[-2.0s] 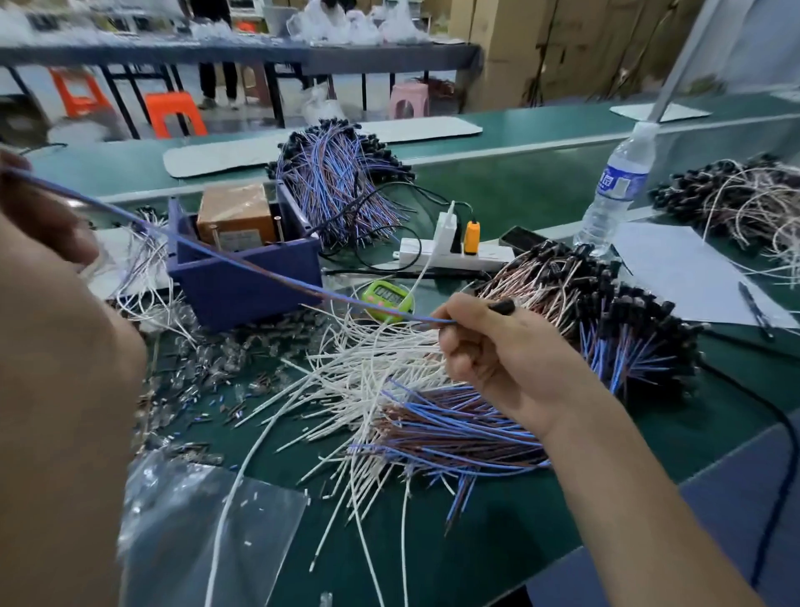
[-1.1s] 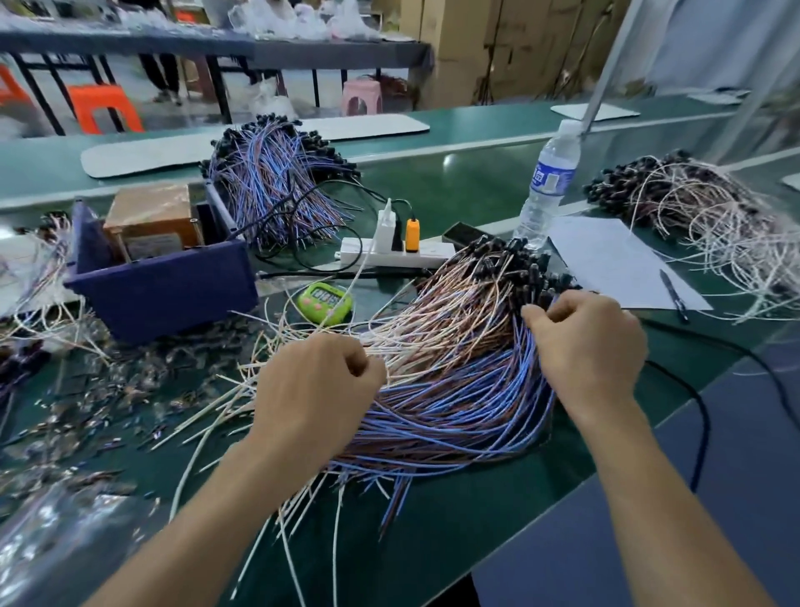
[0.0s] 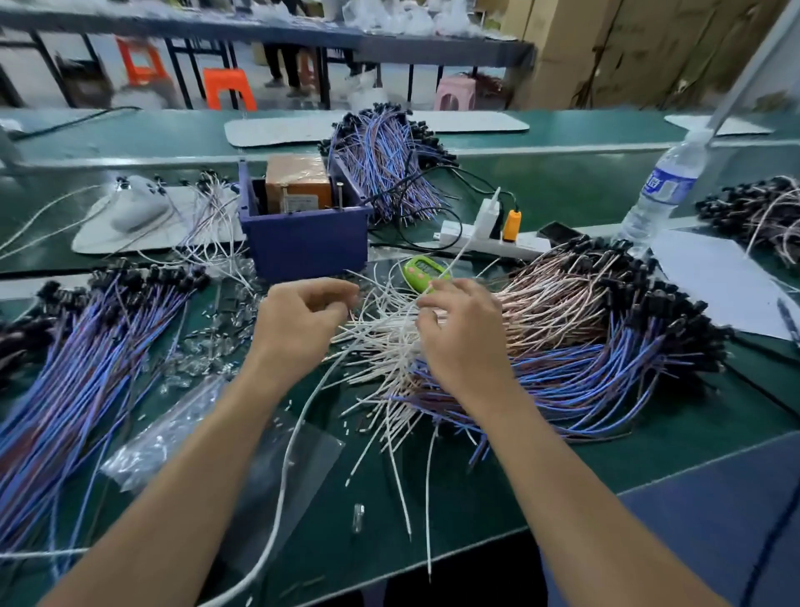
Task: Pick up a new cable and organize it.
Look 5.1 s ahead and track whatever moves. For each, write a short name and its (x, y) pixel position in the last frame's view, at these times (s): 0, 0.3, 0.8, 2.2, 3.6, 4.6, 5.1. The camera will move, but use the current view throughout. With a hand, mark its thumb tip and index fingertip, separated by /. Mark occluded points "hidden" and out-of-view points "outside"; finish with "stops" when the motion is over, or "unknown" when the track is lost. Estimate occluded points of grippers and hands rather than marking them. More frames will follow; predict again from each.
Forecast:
white and brown cable with black connector: hidden hidden hidden hidden outside outside (6, 316)
left hand: (340, 309)/(363, 296) (265, 290)/(281, 284) (117, 329)/(118, 317) outside outside outside (13, 325)/(17, 314)
right hand: (425, 310)/(417, 303) (340, 322)/(321, 320) (208, 328)/(187, 332) (52, 346)/(18, 363) outside (78, 295)/(54, 286) (67, 344)/outside

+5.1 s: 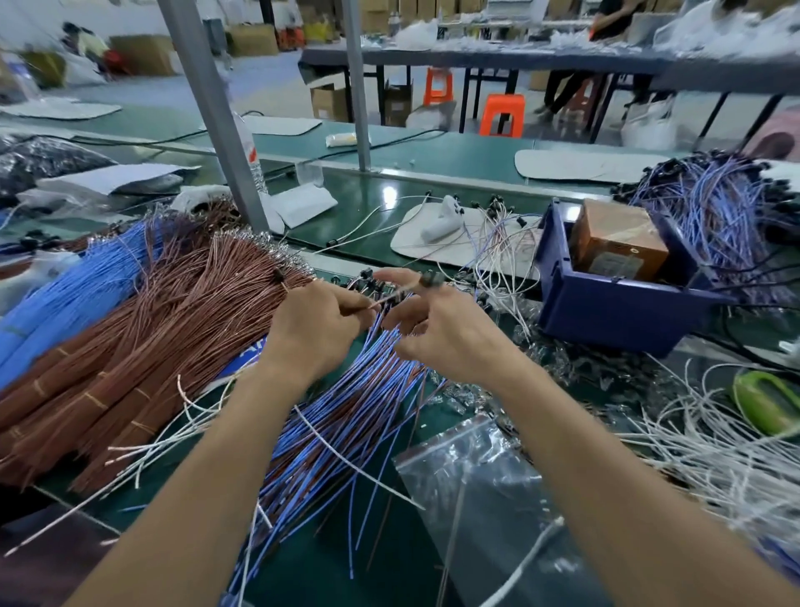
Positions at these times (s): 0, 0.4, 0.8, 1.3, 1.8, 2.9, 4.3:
white and brown cable with black connector: (374, 304) (427, 307) (546, 345) (584, 387) (619, 401) (611, 376) (653, 389)
left hand: (372, 311)/(376, 302) (315, 345)/(318, 339) (348, 288)/(361, 275) (464, 274)/(481, 280) (560, 349)/(583, 349) (587, 360)/(603, 360) (565, 295)/(588, 311)
right hand: (403, 342)/(376, 286) (549, 282)/(529, 293) (652, 324)/(628, 348) (639, 400)/(617, 404) (703, 370)/(696, 385) (613, 389)/(609, 406) (707, 324)/(719, 309)

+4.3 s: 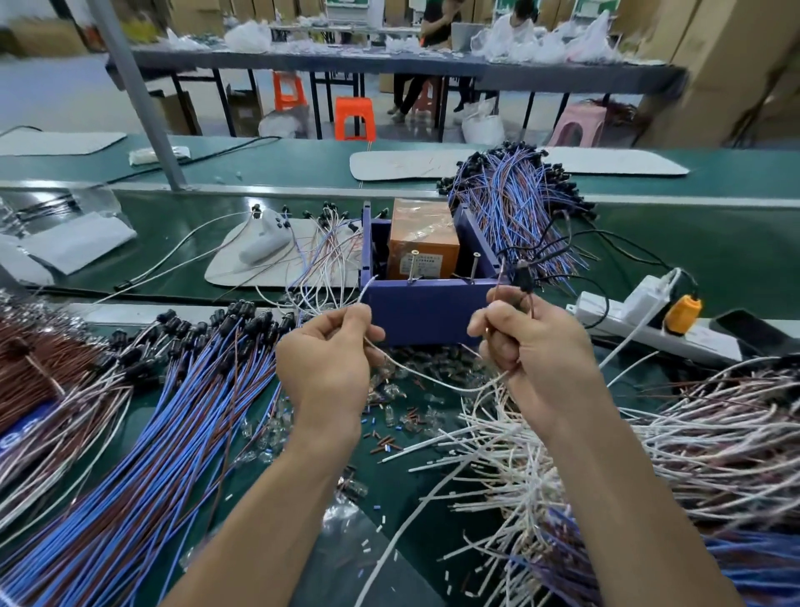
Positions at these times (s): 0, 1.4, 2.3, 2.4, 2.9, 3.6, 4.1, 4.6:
white and brown cable with black connector: (450, 387) (470, 367) (513, 375) (528, 387) (789, 560) outside outside outside
left hand: (361, 308)/(380, 322) (396, 293)/(411, 297) (505, 315)/(511, 311) (519, 325)/(529, 324) (594, 393)/(621, 415) (609, 466)/(600, 393) (708, 512)/(743, 530) (770, 583)/(757, 564)
right hand: (485, 312)/(487, 298) (487, 301)/(500, 313) (499, 326)/(514, 332) (525, 332)/(524, 346) outside outside outside outside

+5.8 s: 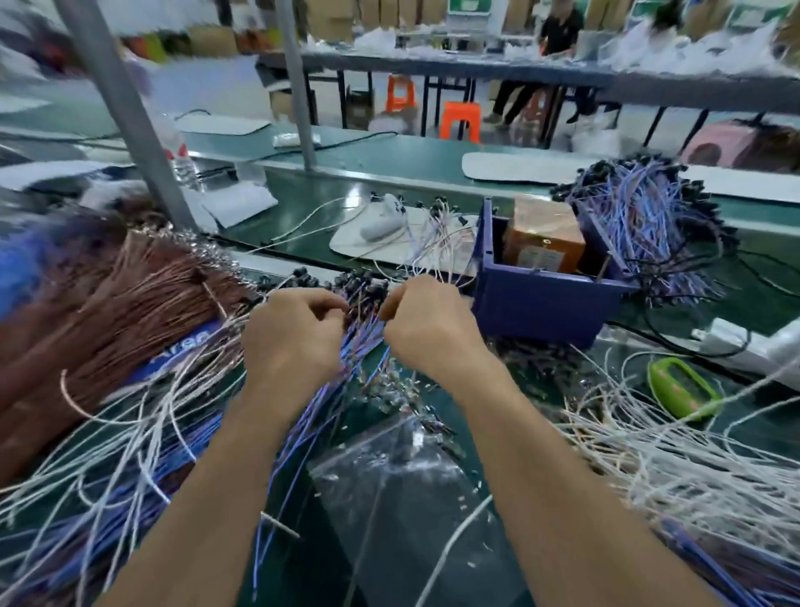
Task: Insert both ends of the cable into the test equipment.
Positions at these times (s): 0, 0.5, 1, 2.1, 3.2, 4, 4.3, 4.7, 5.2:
white and brown cable with black connector: hidden hidden (242, 299) (477, 379) (526, 364) (510, 451) (540, 412) (563, 373) (556, 373)
left hand: (337, 308)/(350, 305) (242, 316)/(239, 302) (230, 296)/(232, 293) (423, 346)/(426, 350) (395, 289)/(405, 288) (486, 341)/(480, 337) (517, 295)/(521, 296) (515, 268)/(522, 269) (500, 265)/(508, 269)
right hand: (401, 327)/(386, 320) (298, 310)/(281, 314) (265, 300)/(266, 311) (500, 330)/(488, 347) (573, 393)/(574, 399) (598, 373)/(596, 374) (630, 328)/(639, 336) (614, 292)/(626, 295) (615, 299)/(624, 299)

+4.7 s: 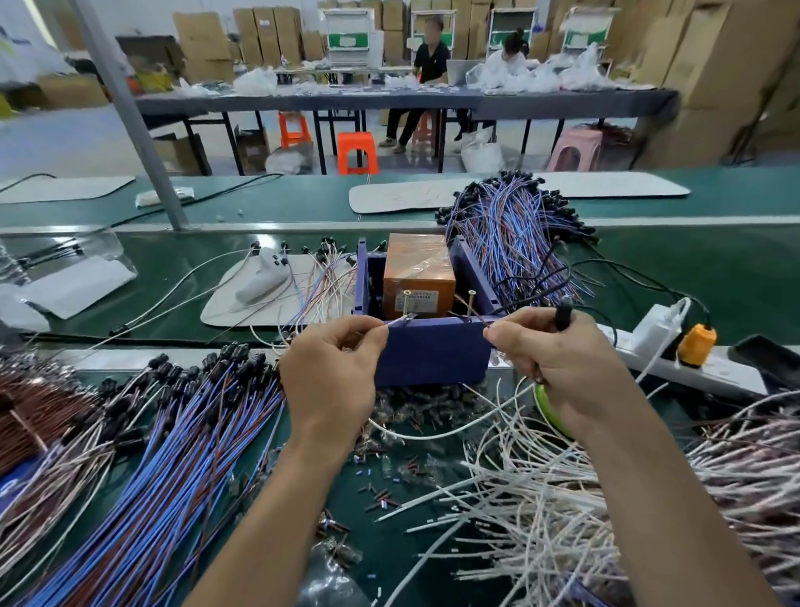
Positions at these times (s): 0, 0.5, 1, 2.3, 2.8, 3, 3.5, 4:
white and brown cable with black connector: (450, 433) (446, 432) (451, 433) (475, 498) (587, 525) (739, 595) outside outside
left hand: (386, 324)/(389, 328) (371, 324)/(376, 330) (375, 323)/(378, 330) (439, 336)/(455, 344) (521, 366)/(558, 389) (573, 395)/(615, 414) (620, 486)/(597, 393) outside
right hand: (484, 333)/(490, 338) (489, 336)/(495, 337) (488, 338)/(494, 336) (495, 348)/(506, 356) (639, 395)/(603, 425) outside outside outside

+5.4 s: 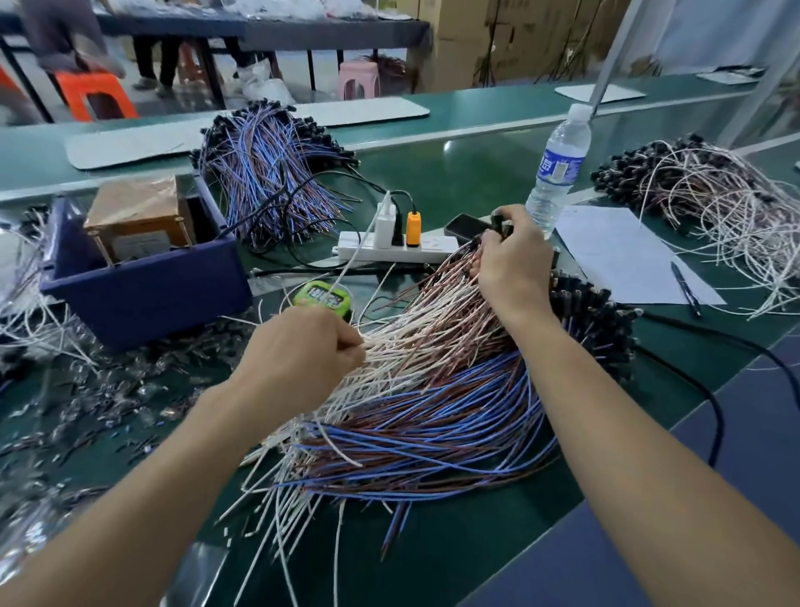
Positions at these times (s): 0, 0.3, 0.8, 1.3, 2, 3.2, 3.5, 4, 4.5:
blue and brown cable with black connector: hidden hidden hidden hidden hidden outside outside outside (4, 411)
left hand: (364, 346)/(361, 352) (368, 346)/(358, 358) (386, 343)/(369, 315) (340, 344)/(341, 330) outside outside outside outside outside
right hand: (493, 235)/(490, 221) (488, 257)/(475, 219) (409, 268)/(384, 263) (351, 307)/(339, 317) outside outside outside (32, 232)/outside (57, 399)/(39, 422)

